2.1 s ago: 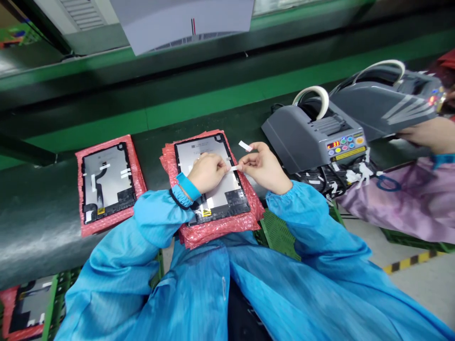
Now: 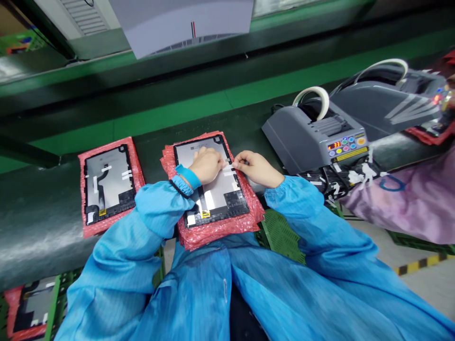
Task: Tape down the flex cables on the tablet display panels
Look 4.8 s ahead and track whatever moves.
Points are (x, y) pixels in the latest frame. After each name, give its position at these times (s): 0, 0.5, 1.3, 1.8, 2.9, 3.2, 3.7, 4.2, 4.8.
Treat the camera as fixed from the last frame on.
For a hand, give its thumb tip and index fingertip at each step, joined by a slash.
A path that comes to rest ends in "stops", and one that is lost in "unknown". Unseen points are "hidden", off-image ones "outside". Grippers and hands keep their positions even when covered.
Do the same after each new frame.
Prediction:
tablet display panel on red bubble wrap: (210, 182) (210, 182) (214, 176) (188, 179) (114, 182) (111, 183) stops
white tape strip: (229, 173) (229, 173) (229, 167) (208, 169) (134, 173) (132, 173) (127, 172) stops
white tape strip: (229, 168) (230, 169) (230, 159) (214, 155) (136, 168) (132, 169) (126, 168) stops
white tape strip: hidden hidden hidden hidden hidden hidden hidden (347, 169) (203, 165)
left hand: (224, 164)/(220, 170) (224, 166)/(219, 170) (175, 180)/(175, 190) (145, 182)/(152, 185) (97, 225)/(82, 210) (93, 228)/(78, 214) (169, 189)/(170, 181) (190, 177)/(193, 173) (200, 197)/(206, 175)
right hand: (231, 165)/(235, 168) (228, 167)/(237, 167) (228, 158)/(233, 158) (185, 165)/(188, 154) (136, 204)/(137, 201) (126, 212)/(137, 200) (391, 168)/(384, 175) (343, 165)/(344, 172) (212, 163)/(213, 167)

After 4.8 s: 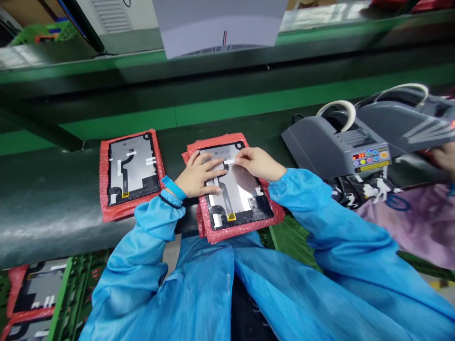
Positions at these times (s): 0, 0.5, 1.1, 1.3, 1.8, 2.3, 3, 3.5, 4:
white tape strip: hidden hidden hidden hidden hidden hidden (346, 178) (268, 169) (259, 172)
white tape strip: hidden hidden hidden hidden hidden (387, 174) (381, 168) (295, 150) (271, 153)
left hand: (222, 192)/(227, 172) (222, 194)/(228, 173) (222, 195)/(228, 173) (221, 194)/(226, 172) (231, 191)/(233, 166) (241, 173)/(240, 154) (282, 176)/(270, 169) (264, 168)/(255, 173) (252, 170)/(246, 176)
right hand: (236, 161)/(236, 165) (232, 162)/(231, 166) (223, 164)/(234, 165) (230, 162)/(245, 165) (369, 172)/(357, 186) (389, 172)/(379, 180) (347, 178)/(377, 174) (278, 170)/(294, 157) (259, 171)/(273, 158)

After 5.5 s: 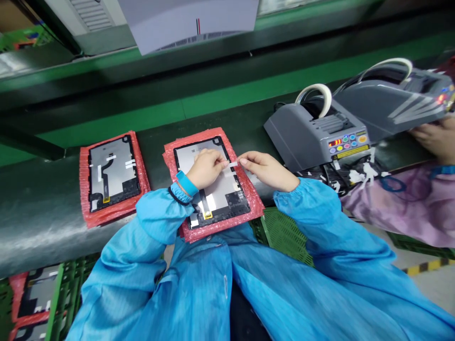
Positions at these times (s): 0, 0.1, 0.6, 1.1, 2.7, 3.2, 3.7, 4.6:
tablet display panel on red bubble wrap: (210, 182) (210, 182) (210, 182) (210, 182) (119, 178) (112, 179) (108, 179) (108, 179)
white tape strip: (230, 173) (230, 173) (230, 173) (230, 173) (137, 170) (130, 170) stops
white tape strip: (232, 164) (232, 165) (230, 168) (231, 170) (140, 165) (132, 166) (126, 166) (126, 166)
white tape strip: hidden hidden hidden hidden hidden hidden (339, 163) (202, 165)
left hand: (226, 163)/(223, 169) (225, 164)/(222, 169) (224, 165)/(221, 171) (223, 167)/(220, 172) (83, 186)/(89, 182) (87, 187)/(81, 178) (184, 163)/(185, 157) (201, 191)/(205, 171)
right hand: (237, 161)/(238, 165) (237, 161)/(239, 164) (232, 167)/(235, 169) (228, 171)/(239, 168) unknown

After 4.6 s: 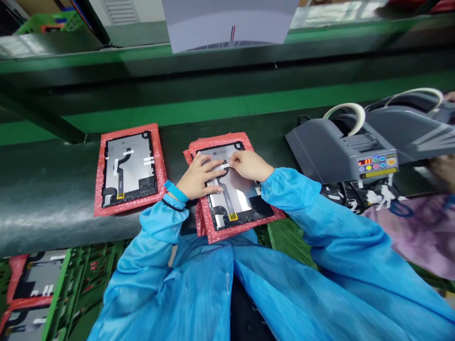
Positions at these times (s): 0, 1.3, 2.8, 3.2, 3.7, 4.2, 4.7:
white tape strip: hidden hidden (267, 175) (263, 173) (254, 176) stops
white tape strip: hidden (363, 180) (287, 155) (280, 153) (264, 158) (262, 158) (267, 160)
left hand: (222, 192)/(226, 173) (222, 186)/(226, 166) (274, 172)/(259, 179) (260, 170)/(252, 177) (251, 174)/(244, 178) (251, 174)/(245, 179) (242, 172)/(239, 171)
right hand: (232, 163)/(229, 166) (368, 175)/(354, 190) (275, 176)/(291, 162) (268, 171)/(284, 158) (256, 175)/(265, 162) (257, 176)/(264, 163) (262, 171)/(267, 165)

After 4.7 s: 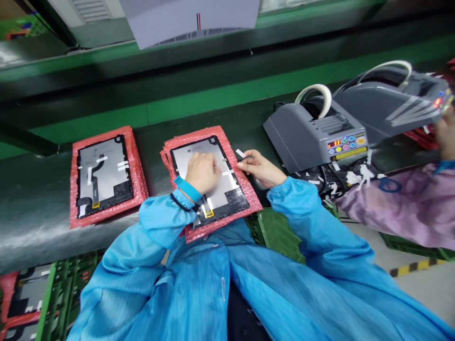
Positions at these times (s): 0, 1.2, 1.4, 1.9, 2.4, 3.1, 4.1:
white tape strip: (240, 153) (228, 163) stops
left hand: (218, 168)/(215, 166) (223, 161)/(221, 167) (221, 162)/(219, 168) (222, 165)/(219, 170) (222, 167)/(216, 168) (182, 182)/(177, 189) (172, 181)/(177, 185)
right hand: (235, 165)/(243, 157) (231, 162)/(234, 164) (230, 163)/(233, 165) (229, 165)/(233, 167) (225, 165)/(238, 166) (227, 167)/(236, 165) (218, 155)/(225, 154)

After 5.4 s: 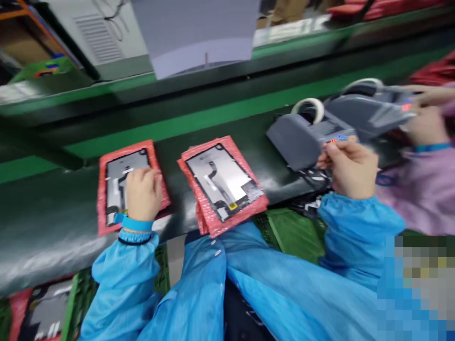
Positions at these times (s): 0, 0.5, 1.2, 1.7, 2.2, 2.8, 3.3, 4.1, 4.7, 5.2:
white tape strip: hidden (341, 159) (212, 166) (211, 167) (213, 167) (213, 167) (213, 167) (213, 167) (213, 167) hidden
white tape strip: hidden hidden hidden hidden hidden hidden (349, 157) (340, 149) (255, 148) (245, 153)
white tape strip: hidden hidden hidden hidden hidden hidden hidden (312, 163) (245, 169) (240, 171)
left hand: (157, 178)/(158, 175) (207, 178)/(208, 174) (218, 193)/(217, 173) (218, 193)/(217, 173) (217, 192)/(216, 172) (216, 173)/(215, 165) (262, 203)/(258, 181) (268, 177)/(262, 173) (240, 168)/(237, 174) (235, 171)/(232, 176)
right hand: (322, 149)/(320, 150) (339, 157)/(339, 166) (217, 163)/(217, 168) (214, 164)/(217, 168) (223, 160)/(225, 157) (350, 160)/(339, 172) (353, 157)/(349, 166) (316, 163)/(339, 159) (249, 166)/(260, 154) (241, 170)/(250, 158)

